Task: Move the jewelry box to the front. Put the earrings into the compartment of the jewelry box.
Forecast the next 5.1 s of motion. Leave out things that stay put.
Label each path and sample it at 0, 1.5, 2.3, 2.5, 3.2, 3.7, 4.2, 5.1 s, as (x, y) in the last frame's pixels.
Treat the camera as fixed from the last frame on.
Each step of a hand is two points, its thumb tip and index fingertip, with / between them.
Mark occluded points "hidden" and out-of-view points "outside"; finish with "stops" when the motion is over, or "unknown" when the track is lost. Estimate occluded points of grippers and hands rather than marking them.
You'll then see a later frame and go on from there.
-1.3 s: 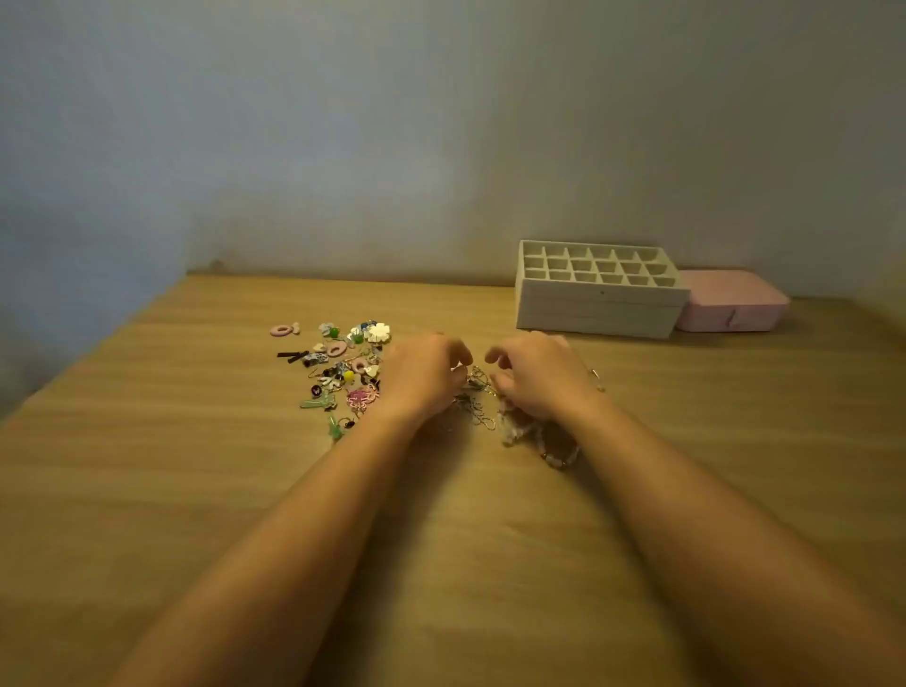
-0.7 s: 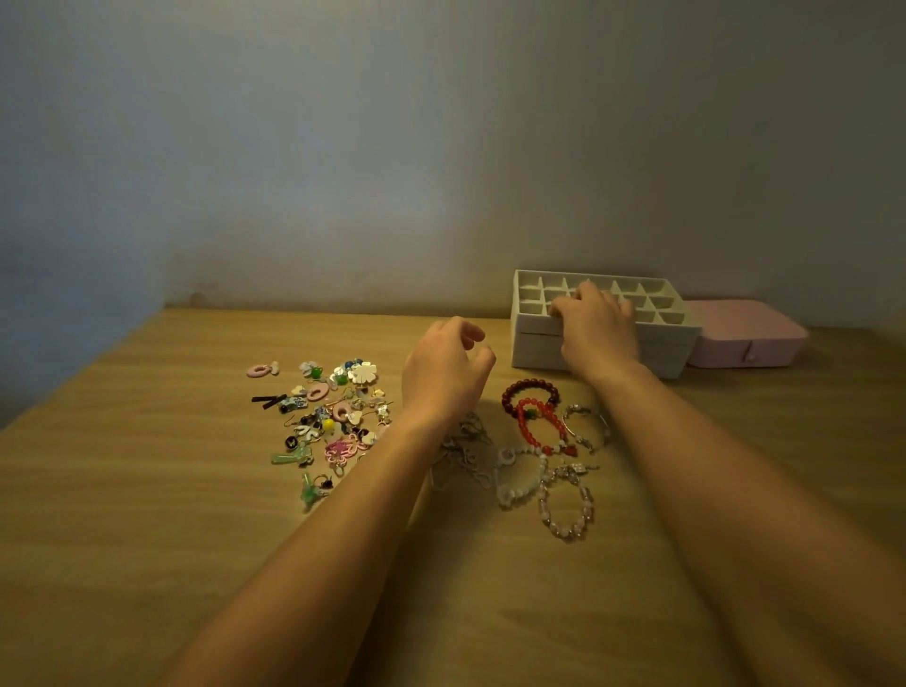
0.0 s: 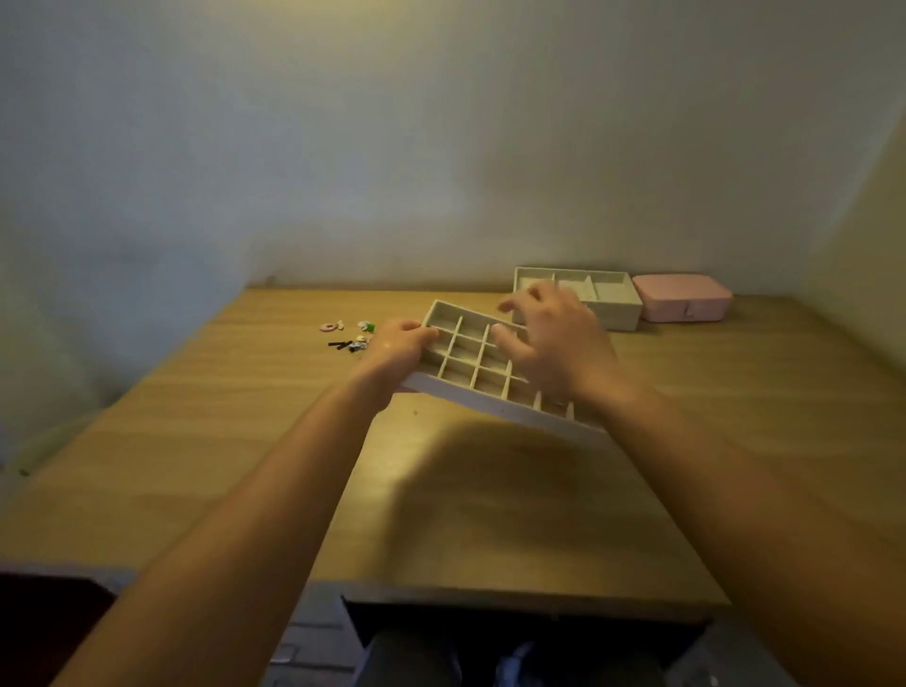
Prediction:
white grid jewelry tray: (512, 371) (452, 457) stops
black butterfly earring: hidden hidden (392, 326) (394, 325) (367, 416) (370, 435) stops
left hand: (433, 333)/(445, 341) (359, 356)/(359, 356) (387, 334)/(393, 319) (388, 335)/(393, 318) (363, 406)/(372, 402) (360, 412)/(371, 409) (363, 405)/(369, 402) (366, 350)/(369, 349)
right hand: (492, 325)/(499, 306) (414, 358)/(402, 364) (401, 340)/(399, 329) (406, 333)/(401, 329) (369, 413)/(369, 415) (377, 416)/(376, 423) (383, 387)/(382, 397) (411, 354)/(404, 357)

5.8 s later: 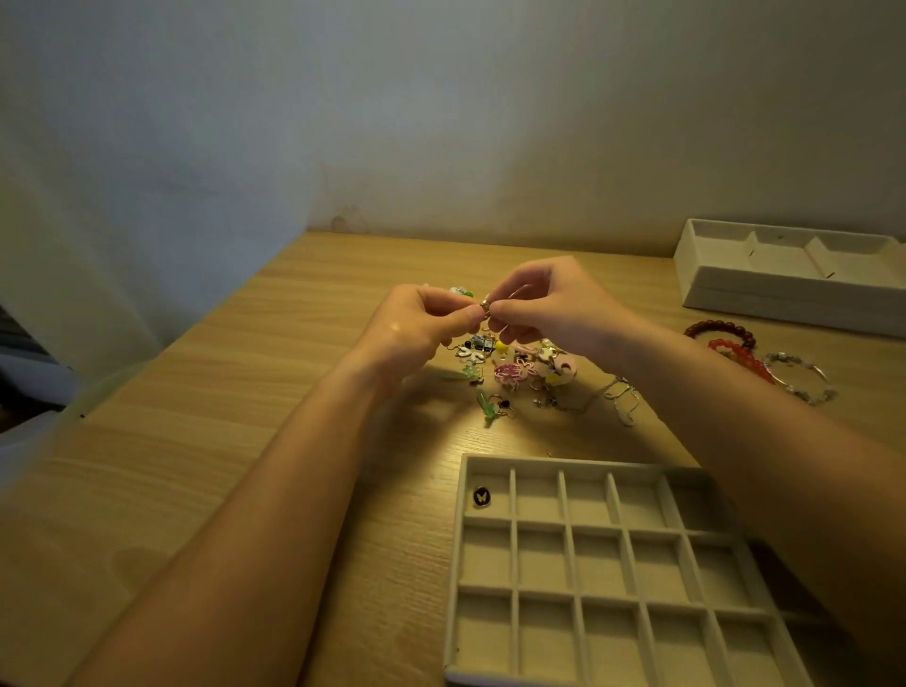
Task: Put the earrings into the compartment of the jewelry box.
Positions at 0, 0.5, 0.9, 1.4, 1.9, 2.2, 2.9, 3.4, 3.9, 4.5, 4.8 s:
black butterfly earring: hidden hidden (583, 368) (583, 368) (583, 368) (583, 368) (582, 375) (579, 328) (535, 393) (500, 442) (501, 458)
left hand: (479, 311)/(483, 313) (459, 355)/(456, 352) (486, 346)/(493, 327) (482, 362)/(480, 333) (437, 325)/(446, 315) (488, 331)/(498, 318) (512, 314)/(524, 312) (575, 341)/(558, 321) (536, 377)/(503, 333) (501, 423)/(480, 382) (490, 440)/(478, 409)
right hand: (490, 307)/(486, 304) (499, 340)/(485, 341) (548, 349)/(535, 356) (572, 332)/(555, 330) (537, 319)/(520, 316) (538, 334)/(526, 333) (572, 365)/(560, 362) (576, 326)/(560, 321) (531, 382)/(527, 371) (502, 421)/(497, 416) (492, 432)/(497, 444)

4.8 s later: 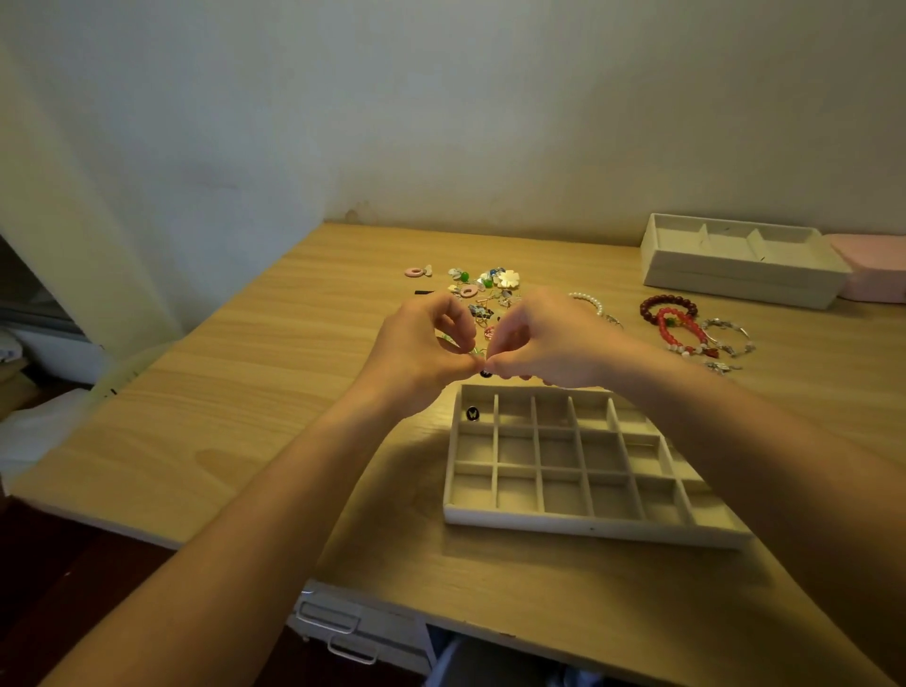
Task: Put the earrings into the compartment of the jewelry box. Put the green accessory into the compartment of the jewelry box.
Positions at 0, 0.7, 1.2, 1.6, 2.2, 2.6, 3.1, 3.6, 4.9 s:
black butterfly earring: (486, 373) (480, 409) stops
green dangling earring: (478, 355) (478, 355) (478, 355) (478, 355) (478, 355) (478, 355) (479, 357) (491, 325) (517, 287)
left hand: (478, 368)/(470, 342) (471, 401)/(477, 394) (466, 408)/(477, 401) (459, 405)/(477, 402) (461, 402)/(476, 401) (467, 369)/(471, 372) (476, 365)/(491, 349) (483, 316)/(493, 312) (499, 310)/(511, 304)
right hand: (480, 362)/(484, 371) (477, 400)/(474, 399) (491, 396)/(481, 402) (495, 388)/(493, 394) (499, 379)/(494, 390) (507, 349)/(496, 365) (509, 330)/(496, 335) (509, 316)/(488, 318) (535, 257)/(523, 252)

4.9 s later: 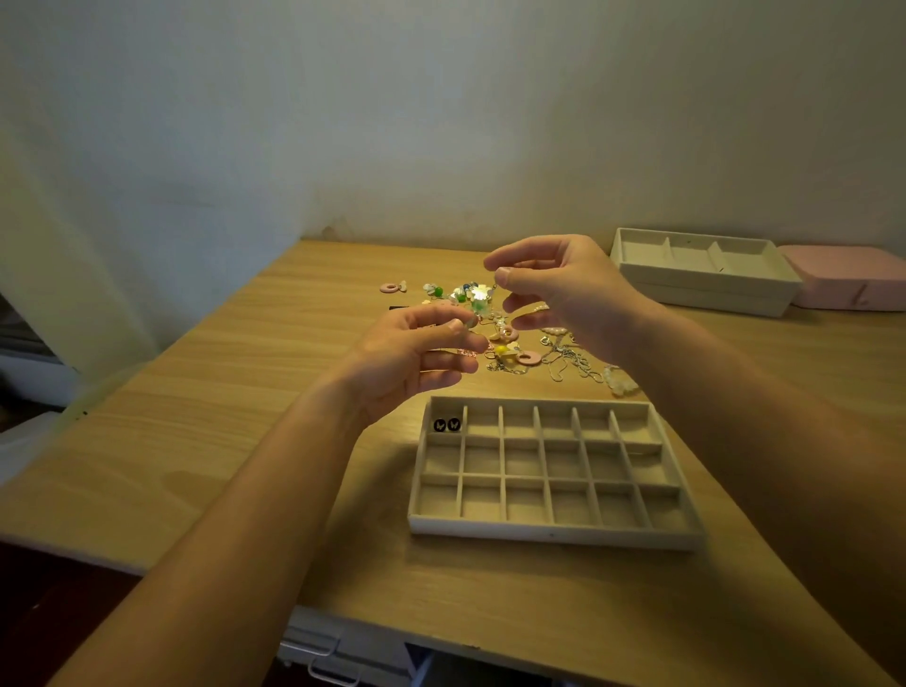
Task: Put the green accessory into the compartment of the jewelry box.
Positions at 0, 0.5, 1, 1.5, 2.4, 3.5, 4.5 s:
green dangling earring: (481, 303) (485, 302) (490, 402) (488, 416) stops
green dangling earring: hidden hidden (426, 345) (426, 345) hidden (421, 350) (476, 317)
left hand: (464, 326)/(476, 319) (477, 326)/(483, 320) (471, 419)/(478, 406) (473, 422)/(490, 414) (435, 384)/(457, 376) (429, 359)/(429, 344) (465, 309)/(474, 294)
right hand: (496, 275)/(485, 269) (502, 262)/(495, 256) (489, 371)/(484, 363) (482, 382)/(478, 371) (486, 359)/(475, 366) (473, 318)/(456, 319) (484, 323)/(477, 314)

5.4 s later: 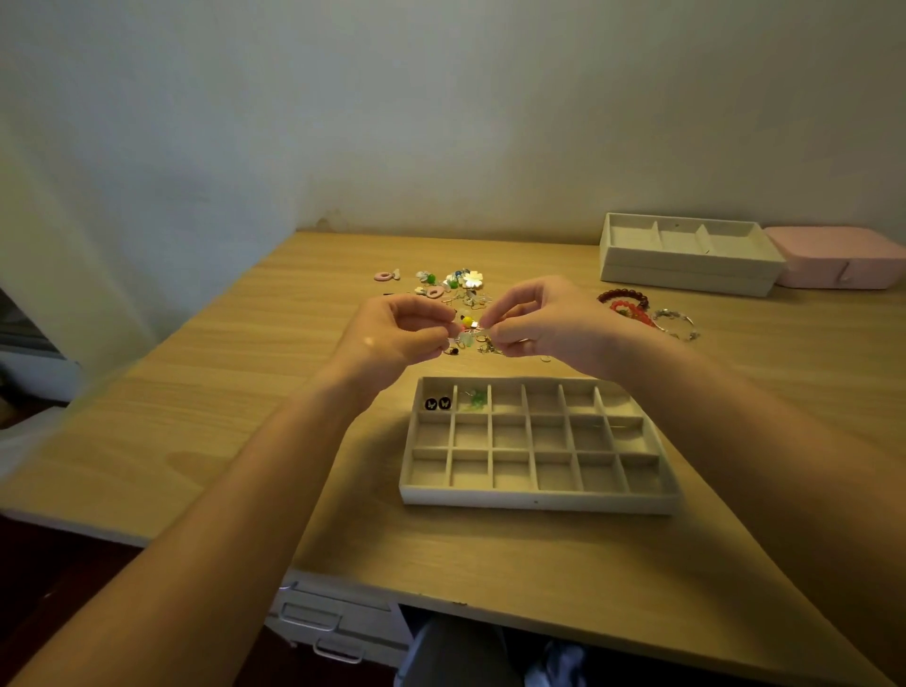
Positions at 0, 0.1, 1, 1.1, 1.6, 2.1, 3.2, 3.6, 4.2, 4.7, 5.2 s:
green dangling earring: (467, 337) (466, 340) (459, 354) (456, 351) (464, 386) (467, 396) stops
left hand: (449, 335)/(455, 318) (448, 339)/(453, 314) (451, 331)/(439, 313) (450, 327)/(439, 310) (455, 365)/(454, 344) (464, 379)/(464, 353) (464, 381)/(469, 351) (465, 375)/(466, 351) (469, 376)/(477, 364) (455, 376)/(477, 386) (449, 377)/(466, 391)
right hand: (488, 340)/(480, 331) (490, 346)/(480, 337) (479, 380)/(467, 363) (477, 376)/(466, 361) (486, 385)/(466, 372) (485, 399)/(462, 358) (487, 372)/(466, 379) (490, 389)/(468, 406) (500, 361)/(477, 378) (492, 381)/(462, 385) (492, 376)/(475, 388)

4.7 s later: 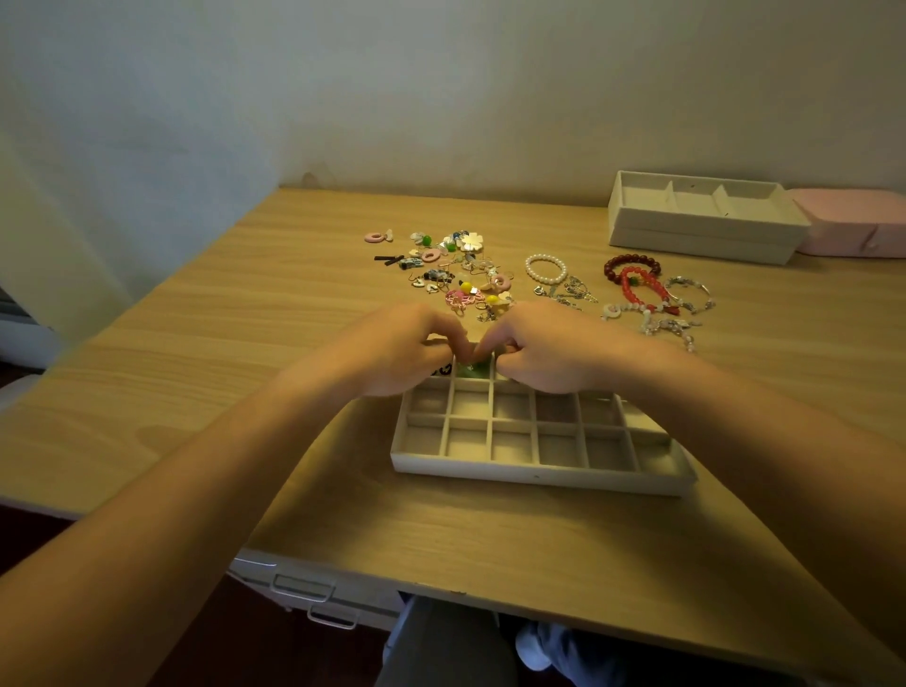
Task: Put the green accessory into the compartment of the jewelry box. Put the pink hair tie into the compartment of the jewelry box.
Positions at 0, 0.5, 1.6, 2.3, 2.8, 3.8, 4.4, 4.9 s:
pink looped hair tie: (460, 299) (460, 299) (460, 299) (448, 280) (456, 279) (490, 248) stops
left hand: (453, 347)/(478, 358) (447, 348)/(466, 363) (444, 288)/(464, 293) (435, 265)/(443, 262) (437, 260)/(443, 255) (482, 269)/(486, 258) (477, 270)/(483, 257) (487, 261)/(489, 250)
right hand: (494, 352)/(461, 356) (494, 346)/(475, 360) (510, 282)/(487, 293) (440, 306)/(462, 301) (459, 279)/(472, 295) (500, 260)/(494, 262) (501, 272)/(492, 261) (495, 268)/(483, 264)

